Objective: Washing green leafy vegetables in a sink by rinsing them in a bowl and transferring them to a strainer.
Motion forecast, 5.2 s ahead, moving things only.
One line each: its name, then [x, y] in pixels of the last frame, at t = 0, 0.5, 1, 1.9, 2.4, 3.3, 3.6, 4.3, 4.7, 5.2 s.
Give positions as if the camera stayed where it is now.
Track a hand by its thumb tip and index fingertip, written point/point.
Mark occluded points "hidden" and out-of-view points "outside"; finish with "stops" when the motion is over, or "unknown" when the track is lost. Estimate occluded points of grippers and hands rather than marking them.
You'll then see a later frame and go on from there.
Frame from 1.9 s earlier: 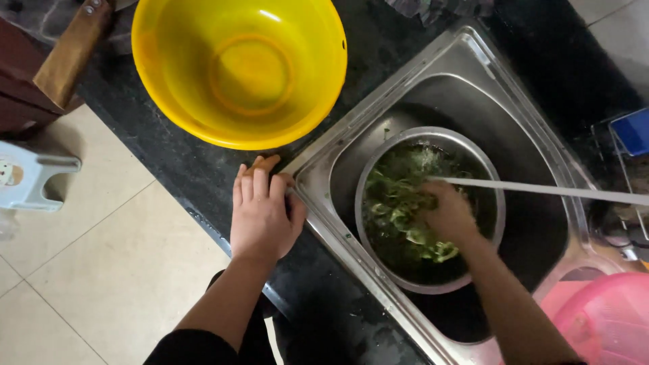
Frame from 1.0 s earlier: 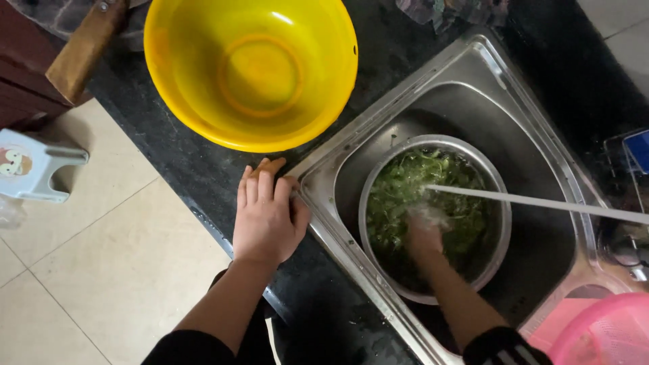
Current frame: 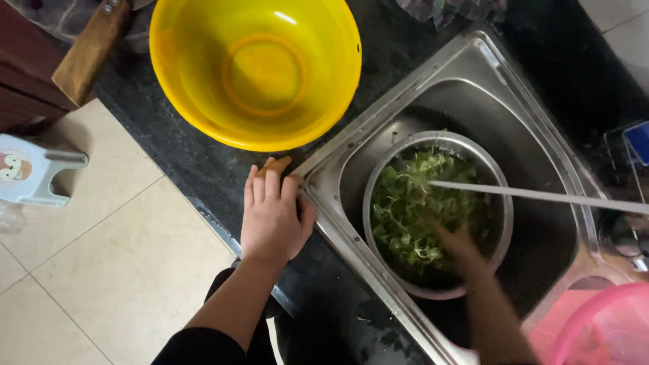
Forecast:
mass of green leafy vegetables: [424, 211] [434, 213] [424, 216] [441, 209] [435, 215] [417, 218] [443, 221] [439, 210] [434, 215] [425, 214]
right hand: [423, 210]/[457, 213] [465, 225]/[490, 204] [468, 195]/[466, 193] [403, 220]/[401, 215] [465, 205]/[484, 201] [441, 213]/[426, 186] [485, 198]/[491, 191] [384, 243]/[395, 230] [394, 228]/[405, 207] [401, 191]/[435, 184]

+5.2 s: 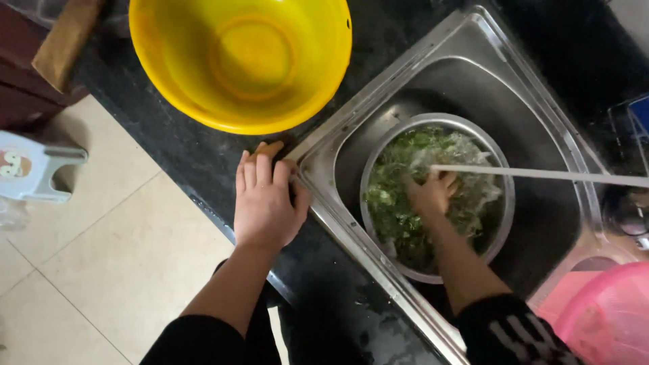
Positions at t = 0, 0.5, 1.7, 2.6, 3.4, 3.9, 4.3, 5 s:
left hand: [298, 183]/[293, 173] [295, 184]/[288, 172] [292, 186]/[287, 173] [291, 186]/[288, 172] [296, 187]/[288, 173] [295, 186]/[289, 175] [342, 204]/[347, 188] [526, 198]/[543, 143]
right hand: [401, 175]/[436, 167] [410, 207]/[436, 187] [385, 197]/[408, 173] [465, 224]/[488, 173] [431, 213]/[427, 184] [512, 149]/[489, 152] [548, 168]/[536, 160] [525, 344]/[519, 327]

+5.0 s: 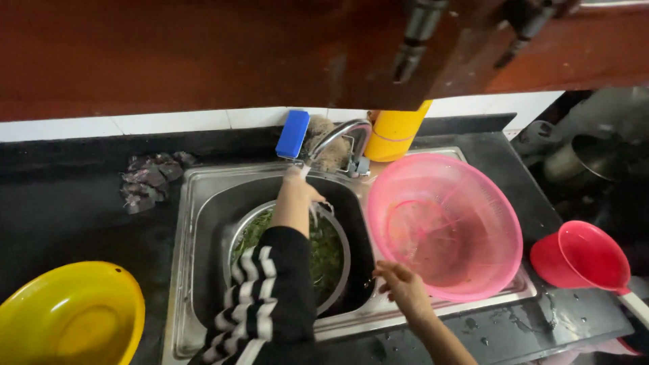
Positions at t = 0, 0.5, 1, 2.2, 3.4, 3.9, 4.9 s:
mass of green leafy vegetables: [319, 253] [319, 253] [319, 253] [292, 245] [282, 257] [288, 256] [282, 259]
handful of leafy greens: hidden hidden hidden hidden hidden [329, 257] [406, 235]
left hand: [326, 198]/[303, 168] [241, 266]/[239, 256] [233, 333]/[224, 311] [234, 340]/[220, 321] stops
right hand: [381, 271]/[375, 264] [370, 171]/[369, 160] [372, 159]/[379, 160] [300, 284]/[302, 264] [285, 264]/[301, 234] [321, 257]/[311, 243] unknown

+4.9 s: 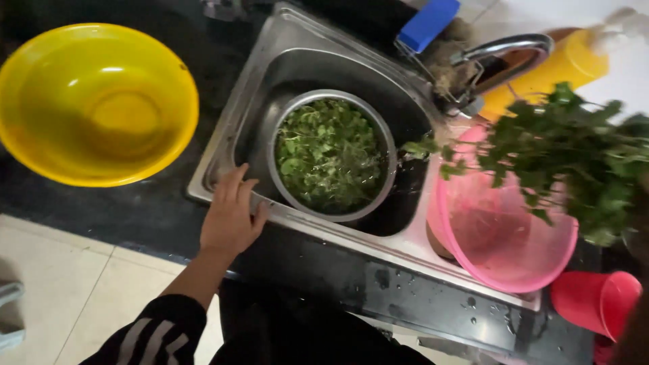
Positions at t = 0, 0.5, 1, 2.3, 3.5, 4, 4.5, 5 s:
handful of leafy greens: [451, 200] [524, 216] [469, 215] stops
small green sprig: hidden hidden [481, 294] [512, 302] [460, 243] hidden hidden hidden

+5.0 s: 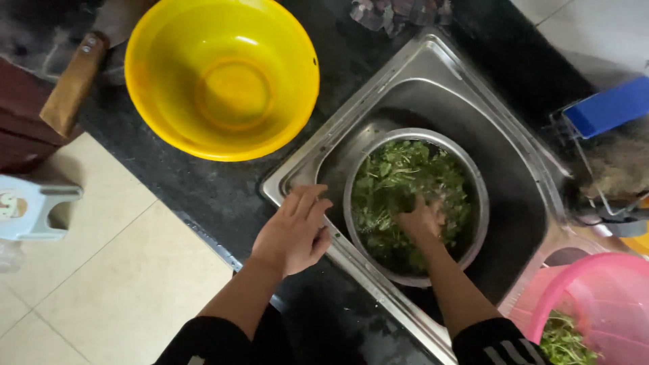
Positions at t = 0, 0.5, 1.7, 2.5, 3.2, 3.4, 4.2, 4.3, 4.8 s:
handful of leafy greens: hidden hidden [435, 218] outside [578, 357] stops
right hand: [379, 220]/[403, 206] [401, 235]/[422, 211] [443, 234]/[444, 210] outside outside outside [426, 196]/[436, 210] [381, 208]/[394, 212] [352, 224]/[374, 202]

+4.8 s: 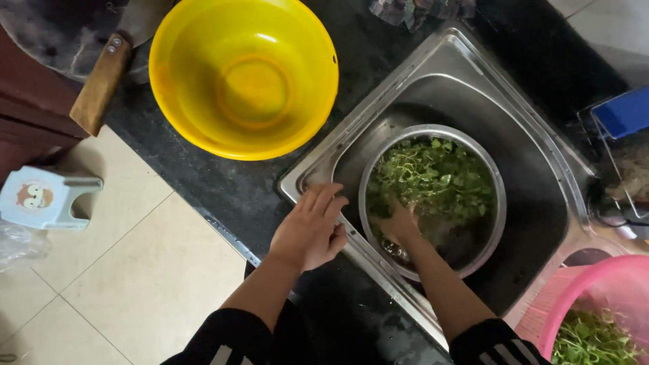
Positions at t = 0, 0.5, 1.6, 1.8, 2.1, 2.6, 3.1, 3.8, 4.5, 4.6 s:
mass of green leafy vegetables: [428, 185] [427, 200] [434, 201] [434, 201] [434, 201] [434, 201] [425, 199] [426, 206] [424, 218] [429, 220]
handful of leafy greens: hidden [435, 211] [630, 323] outside [608, 324] stops
right hand: [366, 218]/[387, 196] [443, 221]/[453, 207] unknown

